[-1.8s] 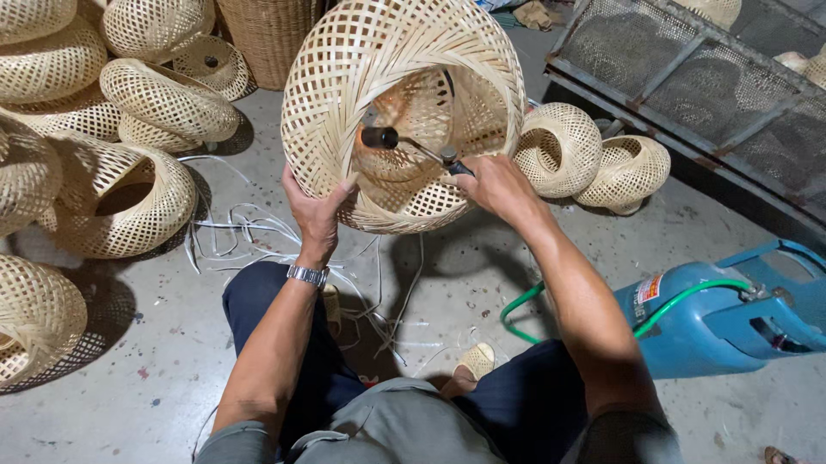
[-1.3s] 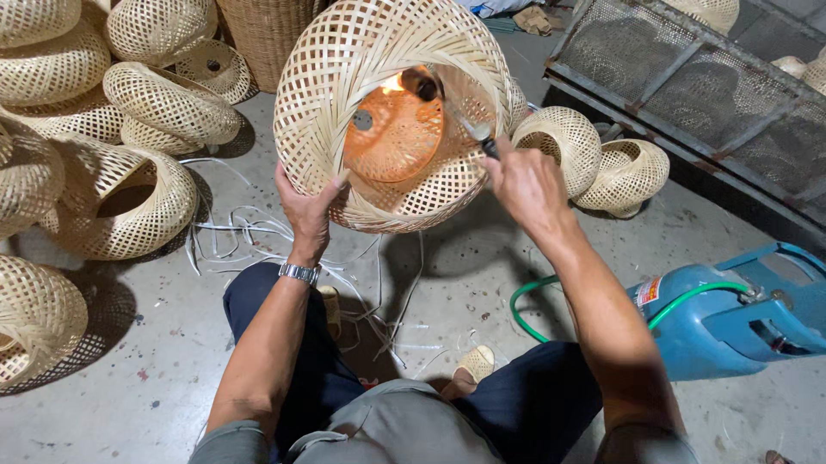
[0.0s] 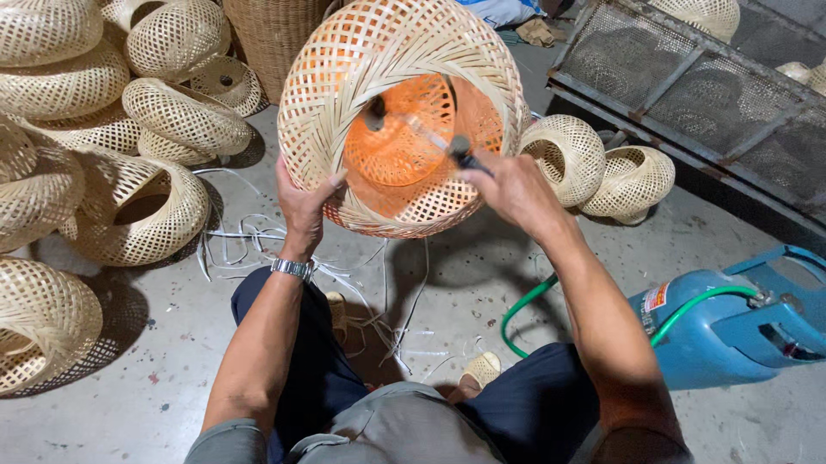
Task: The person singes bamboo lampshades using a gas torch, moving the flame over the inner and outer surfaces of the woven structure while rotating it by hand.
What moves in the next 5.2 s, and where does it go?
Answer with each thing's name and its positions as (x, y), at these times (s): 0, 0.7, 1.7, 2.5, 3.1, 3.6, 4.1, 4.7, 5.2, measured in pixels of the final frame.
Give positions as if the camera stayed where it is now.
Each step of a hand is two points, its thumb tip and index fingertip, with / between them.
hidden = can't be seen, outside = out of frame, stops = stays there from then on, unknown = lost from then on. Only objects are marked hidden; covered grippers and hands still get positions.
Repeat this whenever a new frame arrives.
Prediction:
gas torch with green hose: (429, 134) (439, 190) (472, 195) (466, 141) (439, 145) (507, 187) (463, 143) (455, 153) (451, 153)
woven bamboo lampshade: (403, 116) (390, 102) (392, 105) (401, 140) (422, 151) (414, 125) (420, 136) (428, 147) (439, 139)
left hand: (338, 177)/(293, 141) (344, 164)/(264, 112) (385, 172)/(299, 120) (358, 168)/(304, 156) (360, 175)/(335, 177) (363, 167)/(300, 141) (338, 168)/(338, 159) (351, 176)/(349, 170) (353, 181)/(340, 168)
right hand: (464, 177)/(472, 162) (486, 211)/(500, 197) (505, 218)/(525, 207) (496, 182)/(515, 164) (476, 195)/(494, 167) (536, 203)/(551, 192) (503, 201)/(498, 193) (495, 197)/(496, 213) (484, 191)/(484, 206)

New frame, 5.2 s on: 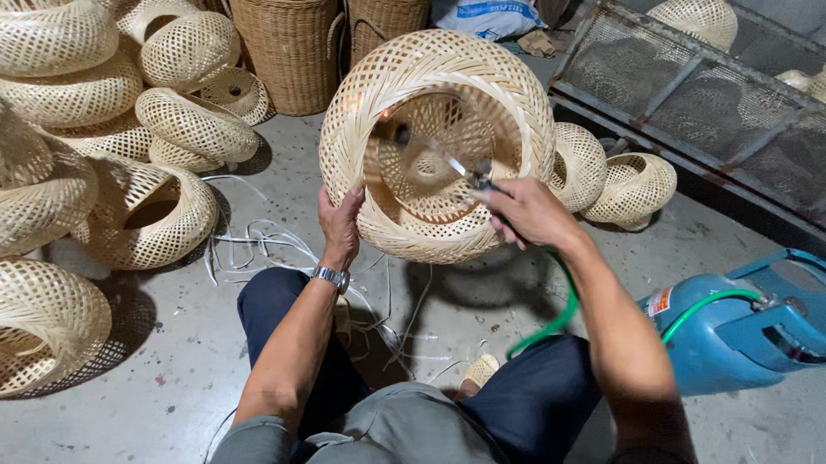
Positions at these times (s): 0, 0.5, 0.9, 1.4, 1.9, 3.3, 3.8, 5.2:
gas torch with green hose: (447, 157) (433, 181) (451, 204) (438, 196) (487, 193) (555, 130) (511, 135) (436, 167)
woven bamboo lampshade: (436, 146) (409, 130) (402, 122) (394, 120) (384, 132) (464, 240) (450, 258) (408, 185)
left hand: (353, 188)/(341, 176) (329, 167)/(284, 132) (342, 159)/(258, 100) (337, 151)/(258, 101) (347, 166)/(257, 106) (383, 239)/(339, 216) (391, 243)/(372, 209) (370, 215)/(334, 219)
right hand: (479, 193)/(480, 208) (488, 212)/(487, 218) (479, 227)/(495, 216) (475, 229)/(482, 213) (513, 219)/(530, 213) (542, 215)/(578, 215) (527, 221)/(551, 204) (461, 211)/(478, 206)

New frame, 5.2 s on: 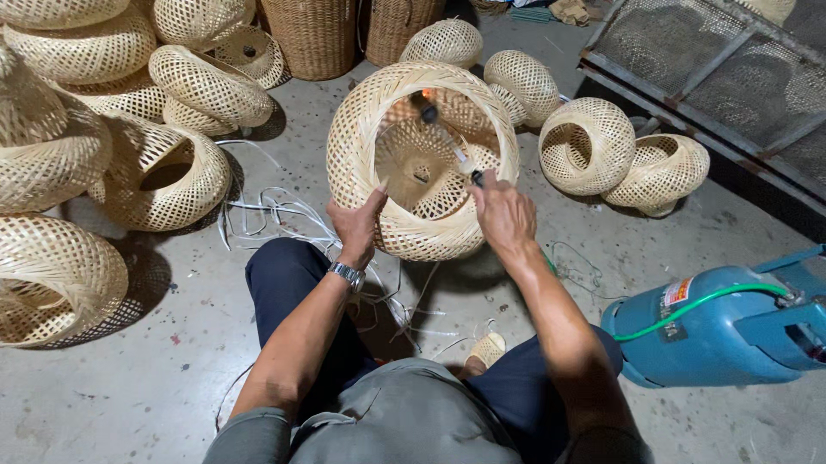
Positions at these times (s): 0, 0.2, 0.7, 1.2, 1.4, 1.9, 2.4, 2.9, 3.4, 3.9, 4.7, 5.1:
gas torch with green hose: (452, 142) (484, 154) (481, 163) (484, 148) (476, 181) (463, 161) (571, 121) (533, 154) (549, 161) (552, 187) (622, 153) (648, 169)
woven bamboo lampshade: (422, 160) (406, 150) (398, 129) (391, 131) (402, 116) (400, 131) (434, 176) (458, 242) (413, 226) outside hidden hidden
left hand: (381, 189)/(344, 191) (377, 184)/(325, 189) (378, 179)/(308, 173) (379, 174)/(305, 168) (388, 166)/(307, 145) (365, 172)/(309, 169) (379, 219)/(344, 219) (438, 310)/(427, 253) (408, 273)/(410, 259) (221, 27)/outside (362, 244)/(375, 204) (385, 221)/(389, 202)
right hand: (475, 190)/(493, 186) (495, 199)/(513, 198) (493, 198)/(510, 199) (504, 188)/(516, 179) (493, 200)/(509, 196) (501, 203)/(503, 192) (515, 195)/(562, 192) (515, 224)/(549, 220) (534, 219)/(560, 230) (539, 234)/(564, 252) (592, 204)/(598, 225) (609, 212)/(612, 229)

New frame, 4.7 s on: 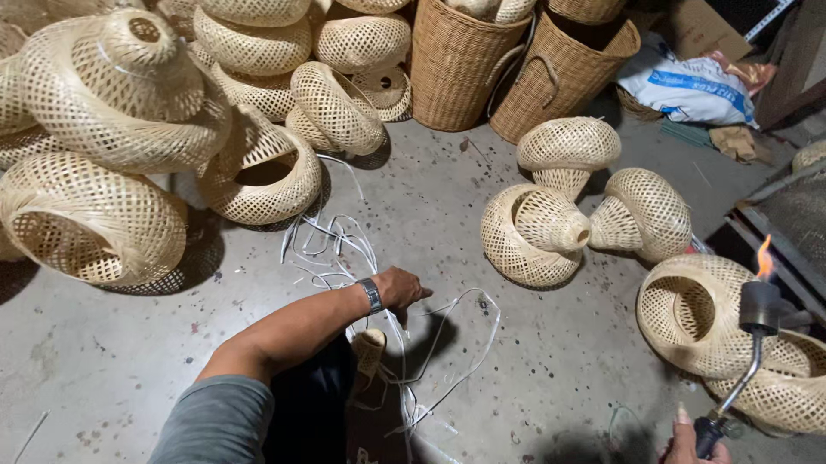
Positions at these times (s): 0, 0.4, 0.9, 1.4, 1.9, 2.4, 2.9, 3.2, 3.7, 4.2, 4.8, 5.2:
gas torch with green hose: (749, 367) (779, 398) (757, 405) (734, 407) (708, 419) (784, 399) outside outside outside (642, 304) (570, 289) (648, 350)
woven bamboo lampshade: (532, 235) (532, 235) (532, 235) (543, 191) (557, 289) (582, 309) (605, 304) (591, 319) (558, 310) (583, 356) (499, 306) (470, 242)
left hand: (401, 328)/(431, 289) (435, 304)/(448, 283) (525, 227)/(531, 190) (555, 211)/(566, 195) (513, 280)/(513, 253) (493, 304)/(484, 281) (456, 309)/(439, 284) (438, 317)/(426, 297) (414, 305)/(410, 279) (508, 374)/(474, 310) (432, 314)/(414, 277) (380, 240)/(381, 204)
right hand: (683, 407)/(681, 436) (702, 422)/(699, 445) (701, 443)/(698, 460) (679, 440)/(677, 451) (664, 436)/(664, 442) (673, 420)/(674, 414) (718, 396)/(714, 386) (703, 411)/(708, 379) (657, 392)/(667, 390) (549, 351)/(554, 356) (534, 379)/(542, 372) (674, 451)/outside

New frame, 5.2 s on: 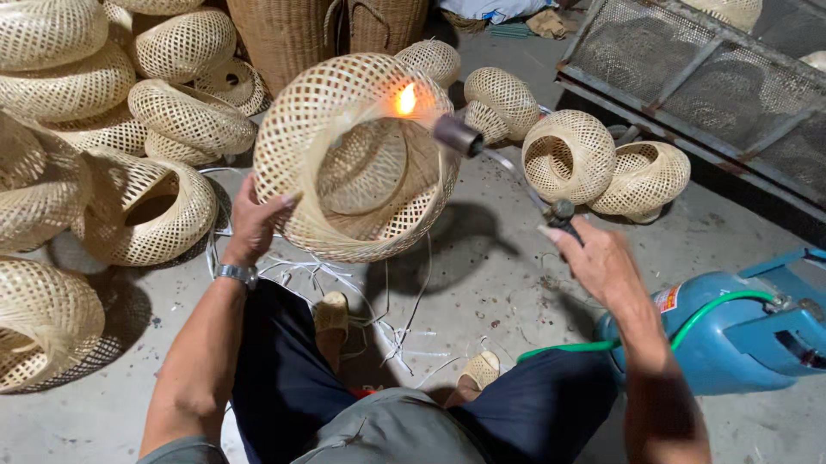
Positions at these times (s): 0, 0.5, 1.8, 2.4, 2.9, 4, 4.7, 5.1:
gas torch with green hose: (514, 174) (521, 151) (538, 169) (518, 186) (572, 131) (550, 150) (498, 196) (498, 162)
woven bamboo lampshade: (357, 156) (325, 147) (304, 126) (300, 104) (335, 78) (417, 223) (369, 170) (347, 155)
left hand: (287, 194)/(275, 166) (235, 178)/(228, 136) (189, 172)/(208, 152) (193, 160)/(216, 133) (255, 161)/(265, 137) (391, 169)/(362, 90) (340, 170)/(316, 100) (311, 169)/(286, 86)
right hand: (552, 230)/(568, 237) (586, 212)/(592, 217) (624, 225)/(631, 244) (583, 240)/(582, 250) (540, 203)/(544, 213) (500, 223)/(529, 223) (555, 242)/(554, 235) (567, 215)/(568, 201)

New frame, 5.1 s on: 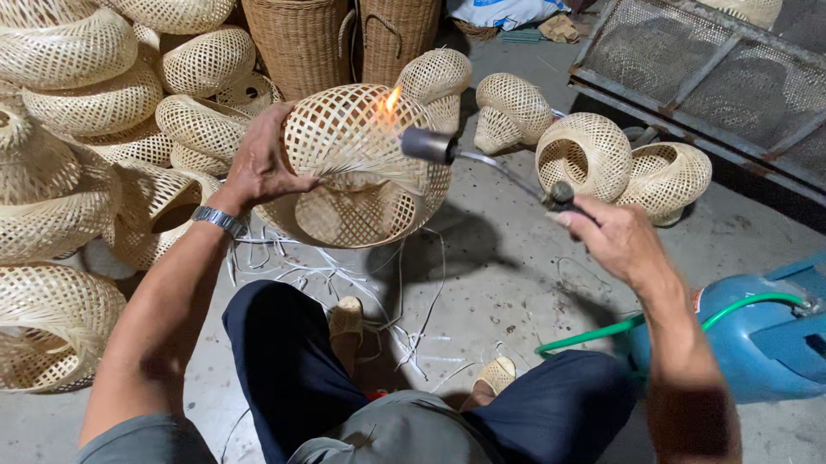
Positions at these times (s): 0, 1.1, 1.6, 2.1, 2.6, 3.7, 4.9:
gas torch with green hose: (497, 166) (557, 165) (550, 162) (561, 153) (542, 180) (527, 157) (490, 163)
woven bamboo lampshade: (351, 166) (349, 169) (347, 166) (340, 158) (345, 127) (341, 112) (318, 108)
left hand: (317, 181)/(291, 104) (293, 197)/(255, 114) (272, 180)/(242, 134) (252, 177)/(248, 163) (262, 169)/(288, 160) (291, 177)/(310, 170) (275, 178)/(312, 165)
right hand: (567, 216)/(568, 202) (634, 212)/(627, 213) (638, 205)/(629, 200) (643, 201)/(630, 204) (617, 221)/(605, 226) (581, 217)/(577, 215) (556, 220)/(547, 226)

